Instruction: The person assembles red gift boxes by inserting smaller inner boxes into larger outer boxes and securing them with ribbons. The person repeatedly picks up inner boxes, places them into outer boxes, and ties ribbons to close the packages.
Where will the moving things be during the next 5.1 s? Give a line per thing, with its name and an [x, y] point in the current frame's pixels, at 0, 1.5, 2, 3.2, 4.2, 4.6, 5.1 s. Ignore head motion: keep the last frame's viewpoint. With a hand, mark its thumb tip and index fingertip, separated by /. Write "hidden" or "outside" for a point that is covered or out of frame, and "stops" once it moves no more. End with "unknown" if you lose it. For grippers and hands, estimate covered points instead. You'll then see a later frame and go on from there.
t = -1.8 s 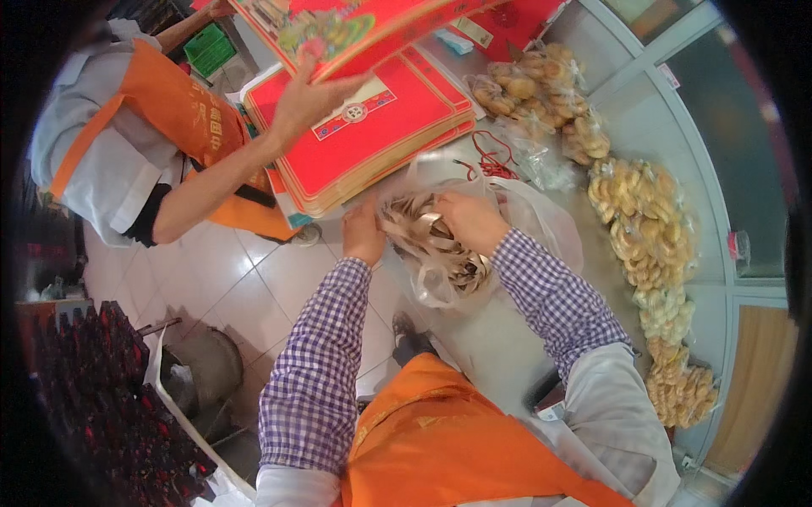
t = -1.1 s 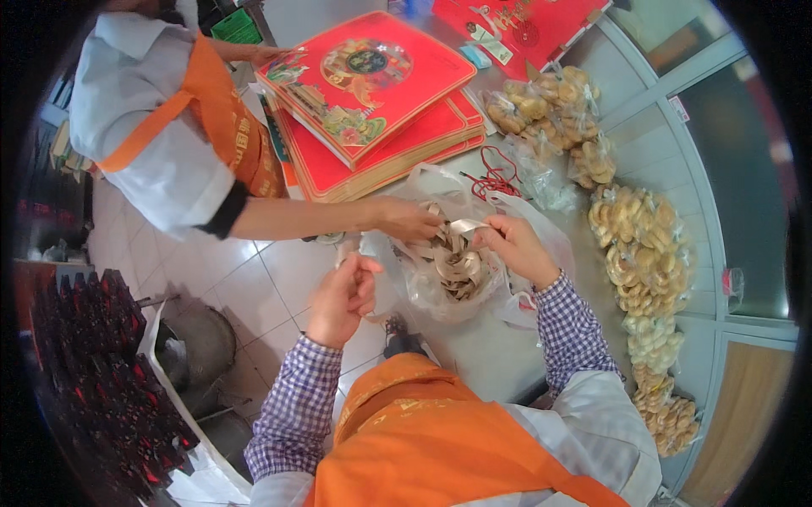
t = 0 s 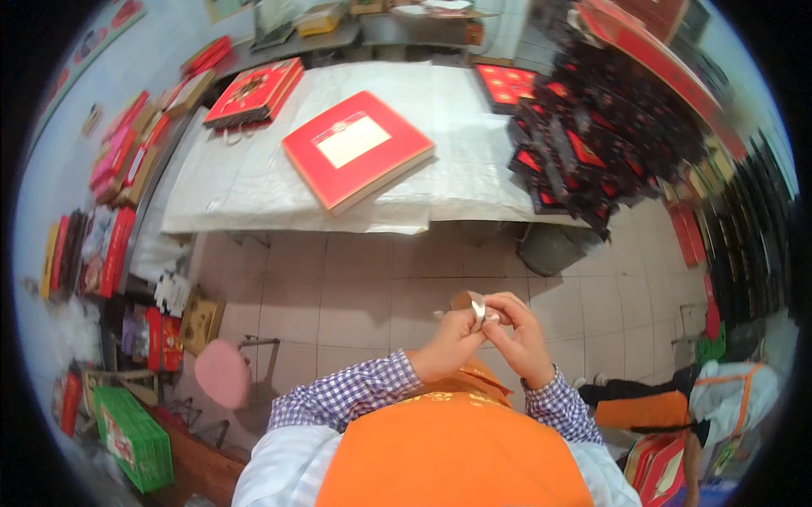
red paper gift bag: [358, 148] [358, 148] [351, 148] [318, 59] [329, 60] [333, 61] [340, 68]
gold ribbon handle: [477, 311] [348, 133] [358, 139] [336, 46] [347, 44] [353, 46] [361, 47]
gold ribbon handle: [462, 304] [252, 161] hidden hidden hidden hidden [257, 107]
left hand: [495, 324]/[501, 324] [280, 156]/[279, 145] [329, 118]/[330, 121] [315, 55]/[329, 49] [326, 55]/[340, 47] [334, 56]/[347, 46] [354, 47]/[360, 50]
right hand: [489, 320]/[486, 305] [349, 131]/[346, 136] [353, 138]/[354, 139] [338, 47]/[344, 48] [350, 47]/[355, 47] [356, 49]/[363, 48] [366, 48]/[367, 47]

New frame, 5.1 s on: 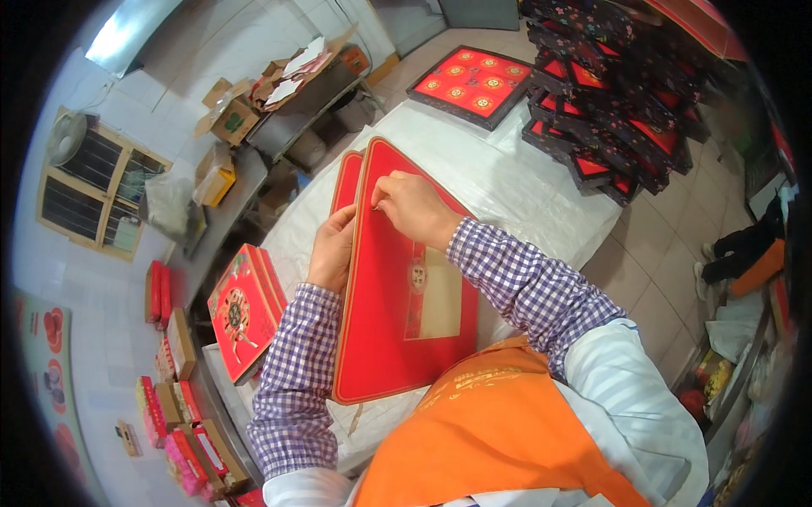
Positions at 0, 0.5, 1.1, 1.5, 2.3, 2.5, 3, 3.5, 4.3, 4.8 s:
red paper gift bag: [406, 276] [423, 268] [428, 259] [431, 257] [427, 264] [422, 264] [411, 244] [404, 259] [385, 291] [383, 270]
gold ribbon handle: [376, 207] [381, 205] [383, 203] [384, 201] [387, 194] [386, 197] [430, 218] [473, 260] [451, 286] [418, 224]
left hand: [364, 213]/[370, 207] [366, 208]/[370, 211] [370, 206]/[378, 208] [360, 194]/[357, 202] [364, 191]/[365, 194] [366, 191]/[369, 192] [387, 281]/[386, 274] [373, 297]/[363, 305] [381, 296]/[380, 286] [381, 300]/[379, 280]
right hand: [382, 202]/[384, 200] [384, 203]/[388, 200] [389, 200]/[397, 197] [389, 204]/[395, 200] [401, 195]/[397, 196] [401, 198]/[397, 197] [484, 262]/[465, 263] [527, 350]/[512, 335] [565, 340]/[565, 326] [399, 285]/[400, 277]

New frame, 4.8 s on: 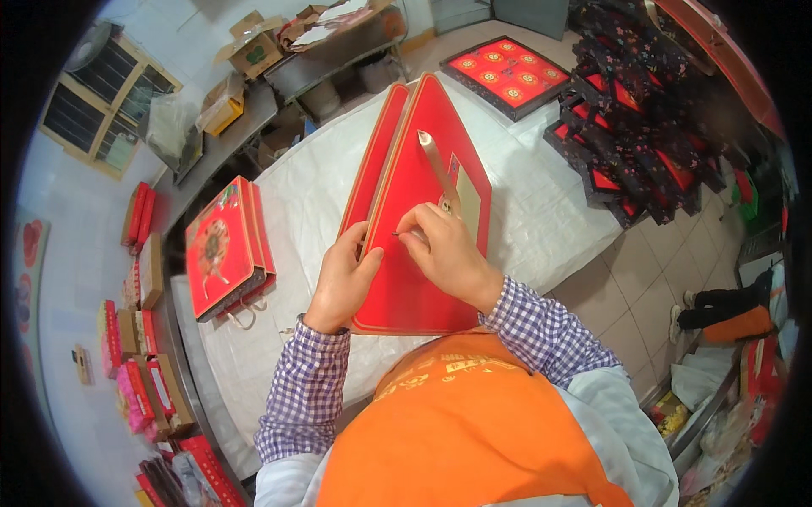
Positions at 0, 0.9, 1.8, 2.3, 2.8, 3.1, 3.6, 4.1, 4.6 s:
red paper gift bag: [419, 203] [420, 194] [422, 194] [425, 194] [423, 197] [425, 199] [426, 207] [444, 206] [448, 204]
gold ribbon handle: [441, 180] [445, 176] [450, 173] [458, 173] [450, 165] [446, 164] [439, 164] [451, 191] [471, 179]
left hand: [381, 250]/[382, 230] [386, 252]/[390, 227] [395, 249]/[397, 223] [397, 248]/[403, 228] [386, 225]/[403, 225] [402, 227]/[402, 229] [411, 230]/[404, 232] [404, 216]/[408, 217] [439, 261]/[420, 210]
right hand: [406, 237]/[409, 230] [405, 234]/[408, 228] [412, 228]/[417, 222] [407, 229]/[414, 222] [404, 227]/[417, 225] [412, 224]/[412, 210] [439, 223]/[427, 213] [462, 217]/[447, 210] [474, 222]/[461, 196]

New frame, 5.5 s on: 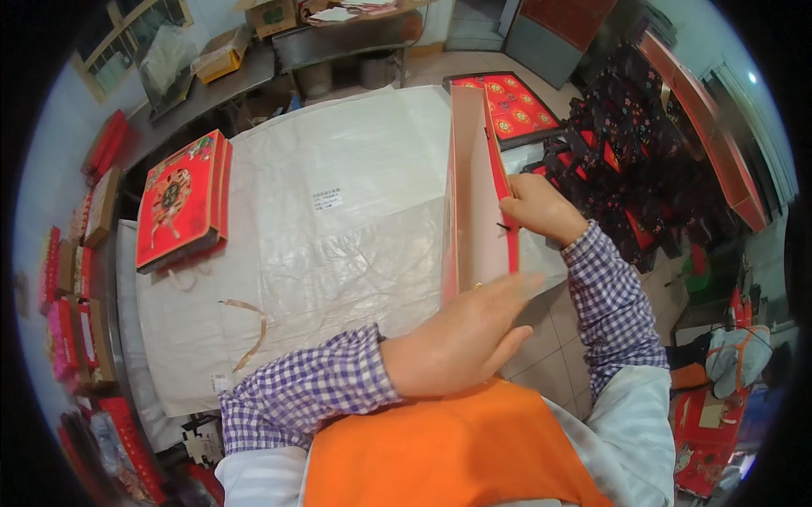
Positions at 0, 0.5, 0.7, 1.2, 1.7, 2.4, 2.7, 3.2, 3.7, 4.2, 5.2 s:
red paper gift bag: [480, 190] [374, 231] [358, 246] [324, 250] [367, 248] [399, 258] [399, 258] [414, 253] [418, 251] [393, 247] [392, 242]
gold ribbon handle: [263, 323] [263, 323] [261, 324] [245, 320] [286, 203] [392, 208] [431, 174] [511, 184] [524, 190] [479, 189] [404, 192]
left hand: [513, 331]/[527, 277] [288, 307]/[288, 302] [278, 332]/[271, 329] [258, 326]/[256, 324] [270, 213]/[285, 182] [397, 242]/[410, 215] [396, 242]/[408, 228] [395, 242]/[406, 234] [397, 243]/[402, 223] [359, 224]/[359, 208] [374, 205]/[385, 190]
right hand: [504, 199]/[509, 195] [474, 165]/[465, 156] [437, 173]/[432, 168] [410, 193]/[381, 164] [400, 199]/[383, 198] [395, 194]/[394, 207] [450, 134]/[440, 145] [562, 87]/[537, 98] [599, 106]/[579, 114] [561, 206]/[552, 202] [401, 193]/[413, 196]

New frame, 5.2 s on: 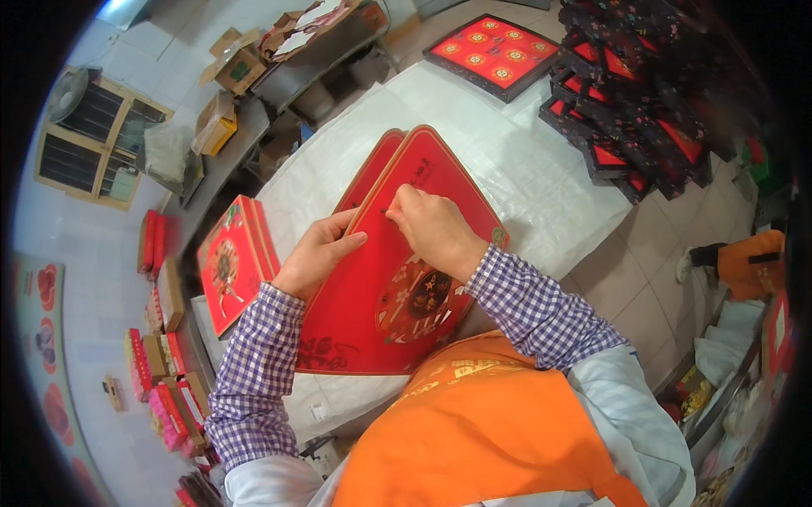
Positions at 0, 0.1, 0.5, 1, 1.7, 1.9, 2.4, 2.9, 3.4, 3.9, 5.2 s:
red paper gift bag: [396, 264] [396, 264] [386, 287] [400, 283] [402, 270] [392, 274] [402, 274] [406, 274] [376, 277] [347, 284] [340, 297]
gold ribbon handle: [387, 212] [387, 213] [390, 219] [394, 217] [399, 213] [401, 212] [417, 205] [473, 264] [469, 207] [456, 200] [345, 269]
left hand: [366, 235]/[376, 212] [368, 236]/[377, 212] [380, 249]/[386, 220] [374, 230]/[388, 221] [394, 204]/[398, 208] [389, 203]/[396, 210] [401, 195]/[398, 196] [438, 251]/[433, 222] [337, 300]/[321, 312] [302, 304]/[292, 319] [305, 329]/[313, 321]
right hand: [389, 211]/[404, 208] [390, 212]/[406, 209] [401, 220]/[410, 217] [397, 219]/[408, 215] [412, 216]/[419, 209] [420, 219]/[401, 190] [443, 209]/[425, 161] [462, 218]/[457, 211] [552, 228]/[554, 239] [598, 205]/[599, 213] [371, 308]/[376, 308]

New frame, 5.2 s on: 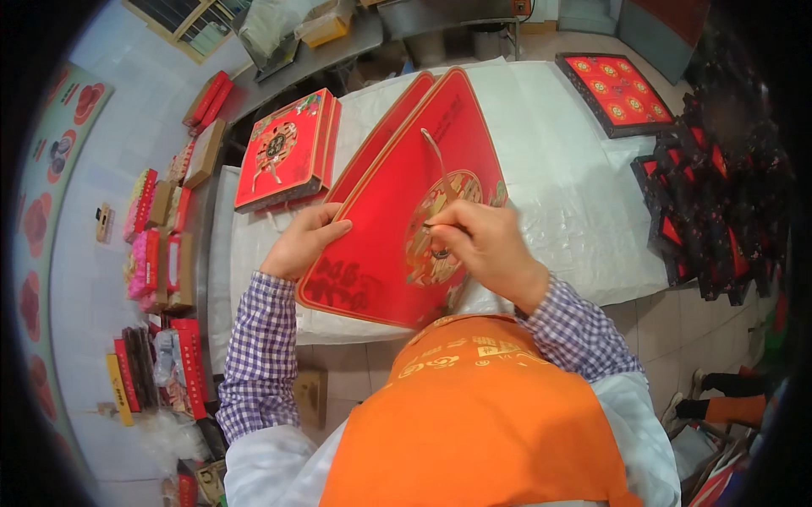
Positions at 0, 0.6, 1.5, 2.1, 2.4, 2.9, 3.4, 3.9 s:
red paper gift bag: [403, 209] [395, 200] [399, 185] [401, 185] [402, 186] [398, 187] [402, 192] [426, 191]
gold ribbon handle: [441, 177] [438, 183] [432, 171] [434, 171] [443, 167] [440, 161] [460, 154] [486, 160]
left hand: [351, 223]/[360, 221] [343, 223]/[350, 226] [353, 223]/[359, 222] [365, 222]/[374, 217] [369, 215]/[381, 216] [384, 215]/[387, 223] [375, 213]/[372, 215] [393, 220]/[400, 224]
right hand: [447, 227]/[450, 230] [371, 234]/[381, 229] [379, 233]/[381, 227] [382, 227]/[390, 223] [388, 226]/[403, 224] [385, 211]/[393, 194] [415, 213]/[413, 195] [443, 223]/[427, 203]

